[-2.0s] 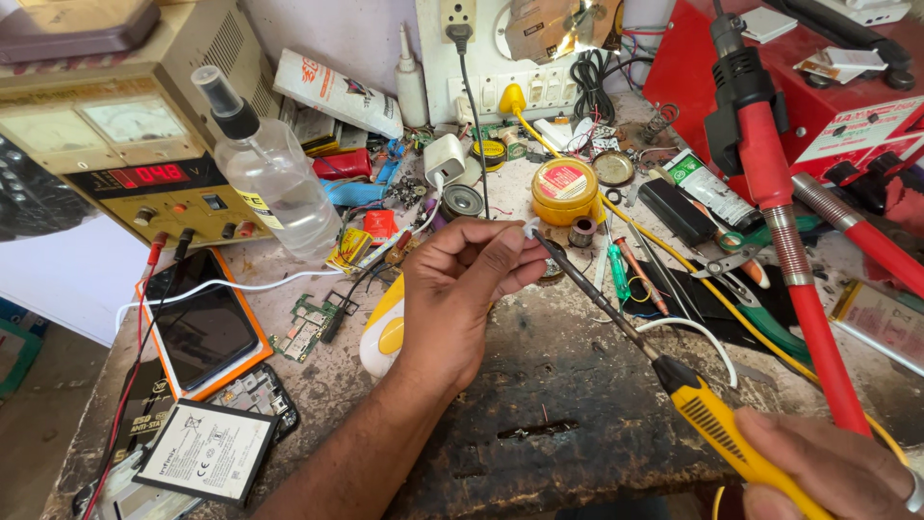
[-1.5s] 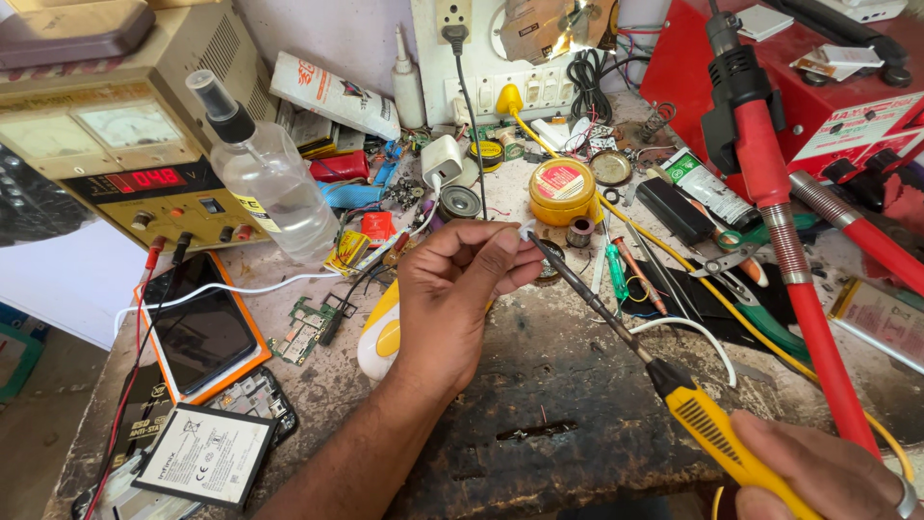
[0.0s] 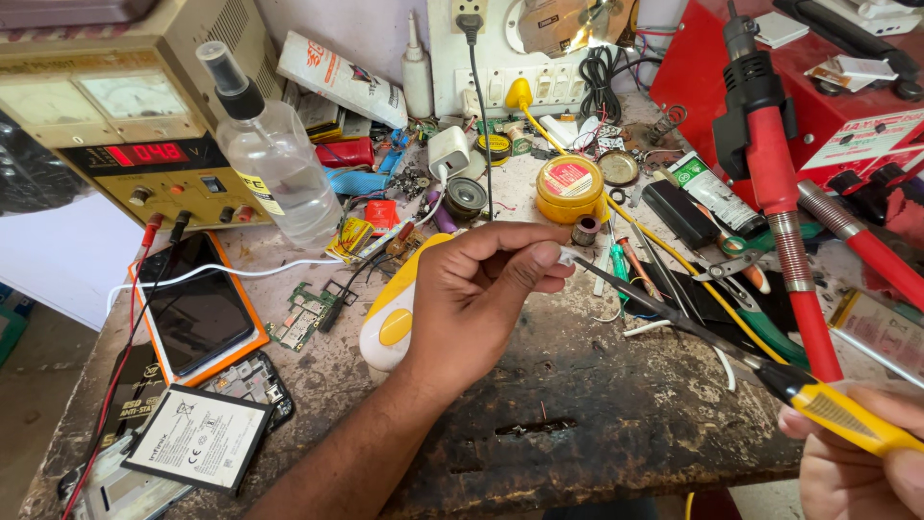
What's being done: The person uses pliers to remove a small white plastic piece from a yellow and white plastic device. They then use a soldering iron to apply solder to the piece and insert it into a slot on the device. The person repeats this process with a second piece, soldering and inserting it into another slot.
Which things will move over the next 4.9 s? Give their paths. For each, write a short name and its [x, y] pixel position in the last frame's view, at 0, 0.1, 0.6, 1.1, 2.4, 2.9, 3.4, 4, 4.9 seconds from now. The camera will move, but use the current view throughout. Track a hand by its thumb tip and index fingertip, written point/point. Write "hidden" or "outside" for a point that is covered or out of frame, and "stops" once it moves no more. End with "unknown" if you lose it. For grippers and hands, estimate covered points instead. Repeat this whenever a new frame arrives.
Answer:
yellow soldering iron: [803, 391] [797, 391] [803, 384] [808, 388] [762, 393] [759, 390] [752, 390] stops
small white plastic piece: [566, 256] [566, 255] [574, 251] [579, 252] [563, 240] [561, 239] stops
left hand: [545, 253]/[559, 234] [546, 253]/[561, 236] [551, 259]/[564, 233] [558, 267]/[566, 238] [547, 261]/[547, 237] [545, 260]/[543, 238] [543, 261]/[540, 237] stops
right hand: [916, 445]/[868, 421] [911, 449]/[864, 418] [907, 442]/[859, 411] [915, 451]/[868, 421] [844, 444]/[812, 394] [841, 453]/[805, 397] [831, 450]/[797, 392] [827, 439]/[784, 401] [840, 457]/[816, 397]

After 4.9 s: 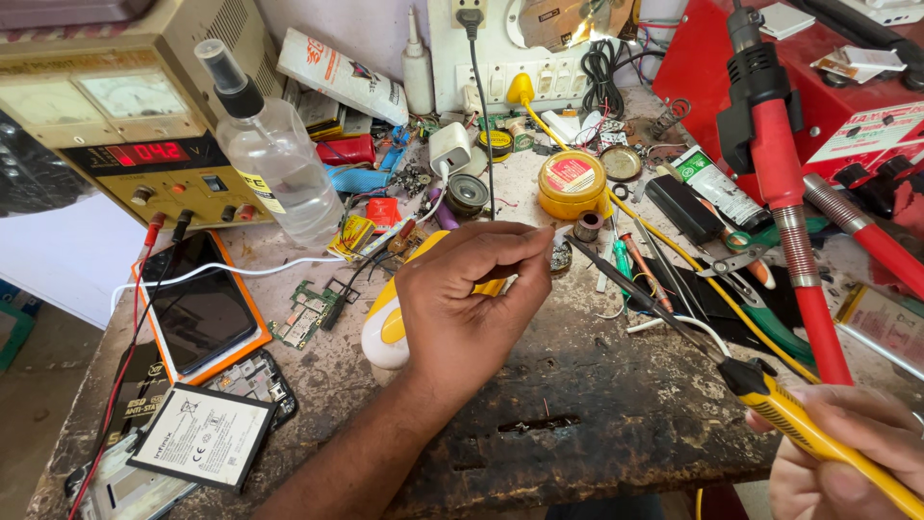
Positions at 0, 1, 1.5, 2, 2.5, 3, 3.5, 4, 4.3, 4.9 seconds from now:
yellow soldering iron: [756, 391] [779, 387] [803, 387] [801, 386] [797, 387] [811, 389] [802, 387] [800, 388] [810, 388] [808, 386]
small white plastic piece: [562, 233] [568, 235] [577, 243] [580, 248] stops
left hand: [541, 257]/[540, 237] [543, 253]/[548, 230] [549, 255]/[558, 232] [546, 256]/[563, 237] [547, 260]/[567, 237] [548, 261]/[566, 241] [547, 265]/[567, 242] [549, 266]/[563, 242] [554, 265]/[564, 242] [557, 267]/[562, 239]
right hand: [844, 455]/[820, 394] [859, 447]/[817, 393] [900, 449]/[846, 418] [910, 444]/[861, 417] [905, 445]/[855, 419] [917, 455]/[875, 422] [911, 450]/[862, 412] [915, 452]/[864, 420] [921, 450]/[872, 420] [909, 445]/[865, 411]

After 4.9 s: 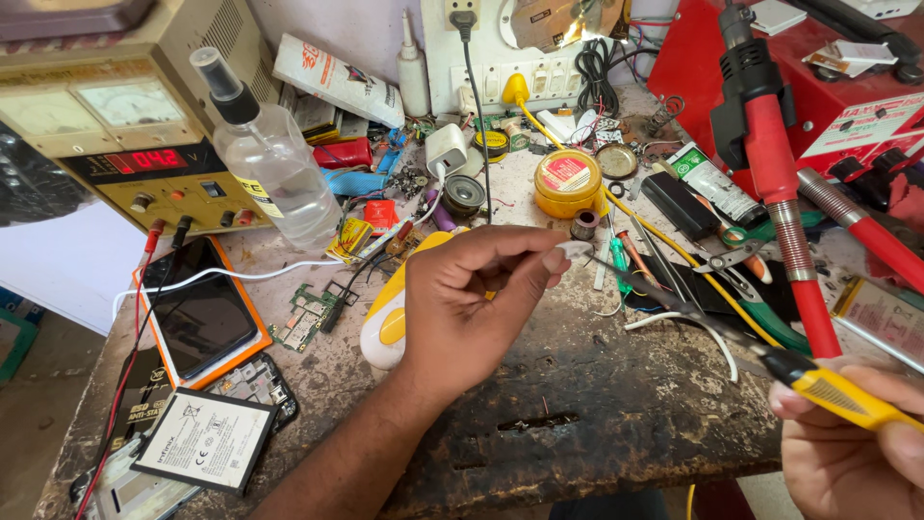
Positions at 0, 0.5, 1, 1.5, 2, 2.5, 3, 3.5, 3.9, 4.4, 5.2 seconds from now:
yellow soldering iron: [806, 378] [782, 370] [739, 366] [734, 369] [765, 367] [756, 369] [771, 369] [757, 388] [741, 392] [758, 389] [731, 405]
small white plastic piece: [573, 248] [564, 241] [553, 229] [554, 228] [544, 220] [552, 224] [554, 226] [548, 227] [542, 229] stops
left hand: [551, 264]/[556, 236] [543, 259]/[547, 231] [533, 247]/[535, 230] [533, 246]/[535, 229] [527, 240]/[535, 206] [533, 245]/[542, 217] [536, 248]/[543, 217] [537, 245]/[534, 216] [531, 250]/[501, 178] [531, 253]/[504, 195] [533, 255]/[525, 206]
right hand: [906, 435]/[862, 402] [877, 428]/[831, 391] [821, 413]/[779, 369] [810, 416]/[768, 370] [855, 422]/[805, 383] [848, 424]/[804, 383] [864, 425]/[818, 386] [817, 395]/[767, 404] [794, 393]/[744, 417] [852, 455]/[818, 391] [787, 474]/[786, 420]

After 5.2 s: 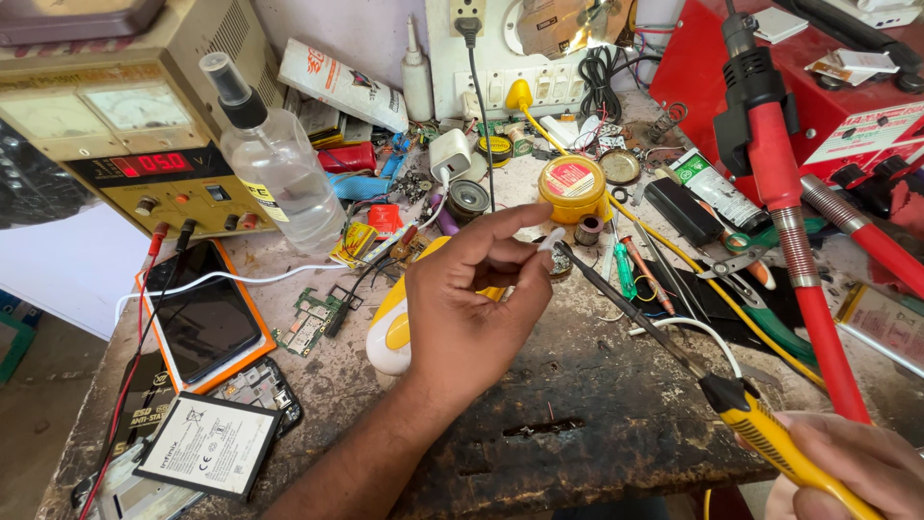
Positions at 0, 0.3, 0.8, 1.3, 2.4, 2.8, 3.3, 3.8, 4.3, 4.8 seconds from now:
yellow soldering iron: [739, 412] [738, 413] [751, 414] [834, 225] [686, 151] [704, 142] [711, 103] [715, 123] [715, 99] [705, 124]
small white plastic piece: [552, 240] [551, 239] [555, 244] [563, 258] [565, 260] [552, 250] [529, 229] [529, 229] [536, 237] [554, 263]
left hand: [544, 262]/[537, 212] [544, 260]/[527, 198] [545, 267]/[530, 199] [536, 271]/[551, 248] [536, 271]/[557, 251] [520, 266]/[548, 240] [510, 246]/[521, 216] [502, 247]/[519, 224] [510, 252]/[524, 229] [530, 275]/[524, 227]
right hand: [798, 481]/[796, 427] [792, 478]/[796, 439] [825, 491]/[820, 440] [881, 279]/[889, 244] [656, 172]/[693, 126] [681, 144]/[706, 129] [698, 87]/[707, 79] [723, 116]/[734, 119] [702, 80]/[709, 84] [557, 282]/[553, 242]

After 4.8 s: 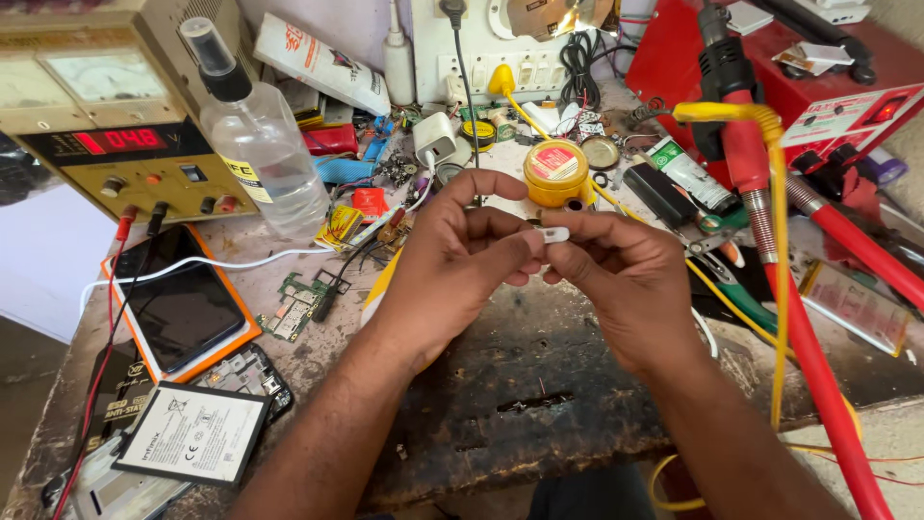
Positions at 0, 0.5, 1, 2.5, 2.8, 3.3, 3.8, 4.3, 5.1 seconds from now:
small white plastic piece: [553, 234] [550, 268] [542, 273] [532, 274] [528, 272] [526, 272] [527, 272] [538, 282] [546, 306]
yellow and white plastic device: [385, 282] [465, 264] [473, 300] [467, 296] [463, 294] [461, 294] [459, 292] [473, 276] [486, 276]
left hand: [532, 245]/[525, 199] [481, 324]/[437, 198] [498, 318]/[464, 207] [491, 312]/[456, 209] [490, 311]/[452, 208] [491, 313]/[450, 206] [493, 311]/[450, 204] [491, 317]/[476, 206] [482, 323]/[510, 203]
right hand: [556, 253]/[550, 215] [554, 270]/[552, 263] [550, 289]/[546, 262] [535, 288]/[537, 256] [534, 287]/[537, 253] [532, 287]/[534, 260] [536, 284]/[532, 260] [544, 285]/[547, 220] [543, 315]/[544, 215]

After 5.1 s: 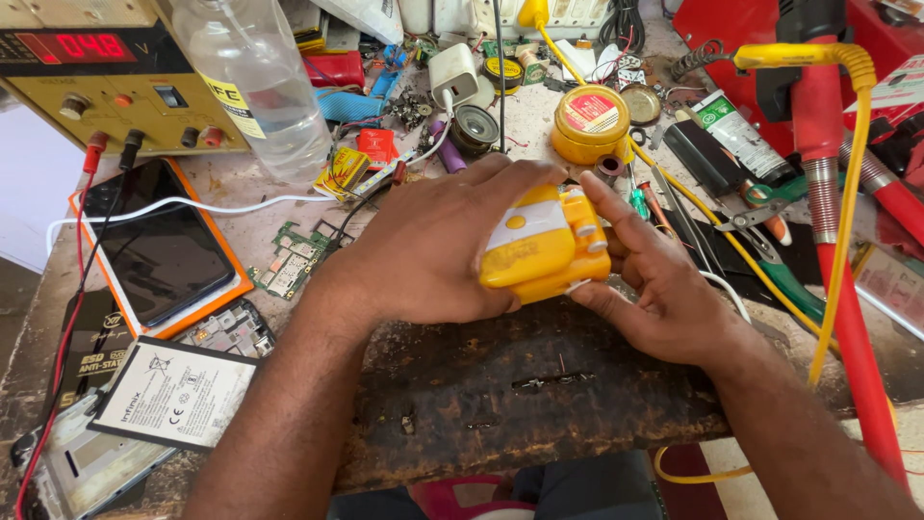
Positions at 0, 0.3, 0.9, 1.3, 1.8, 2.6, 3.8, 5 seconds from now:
yellow and white plastic device: [520, 248] [522, 250] [523, 249] [518, 257] [522, 255] [520, 256] [496, 279] [489, 104]
left hand: [507, 301]/[553, 162] [508, 301]/[545, 164] [503, 297]/[538, 169] [502, 310]/[534, 178] [508, 305]/[539, 171] [510, 309]/[543, 173] [492, 324]/[528, 180] [541, 154]/[459, 86]
right hand: [575, 295]/[585, 178] [571, 294]/[591, 176] [567, 292]/[579, 179] [558, 309]/[564, 185] [562, 302]/[567, 189] [567, 311]/[563, 192] [553, 327]/[541, 219] [563, 166]/[526, 147]

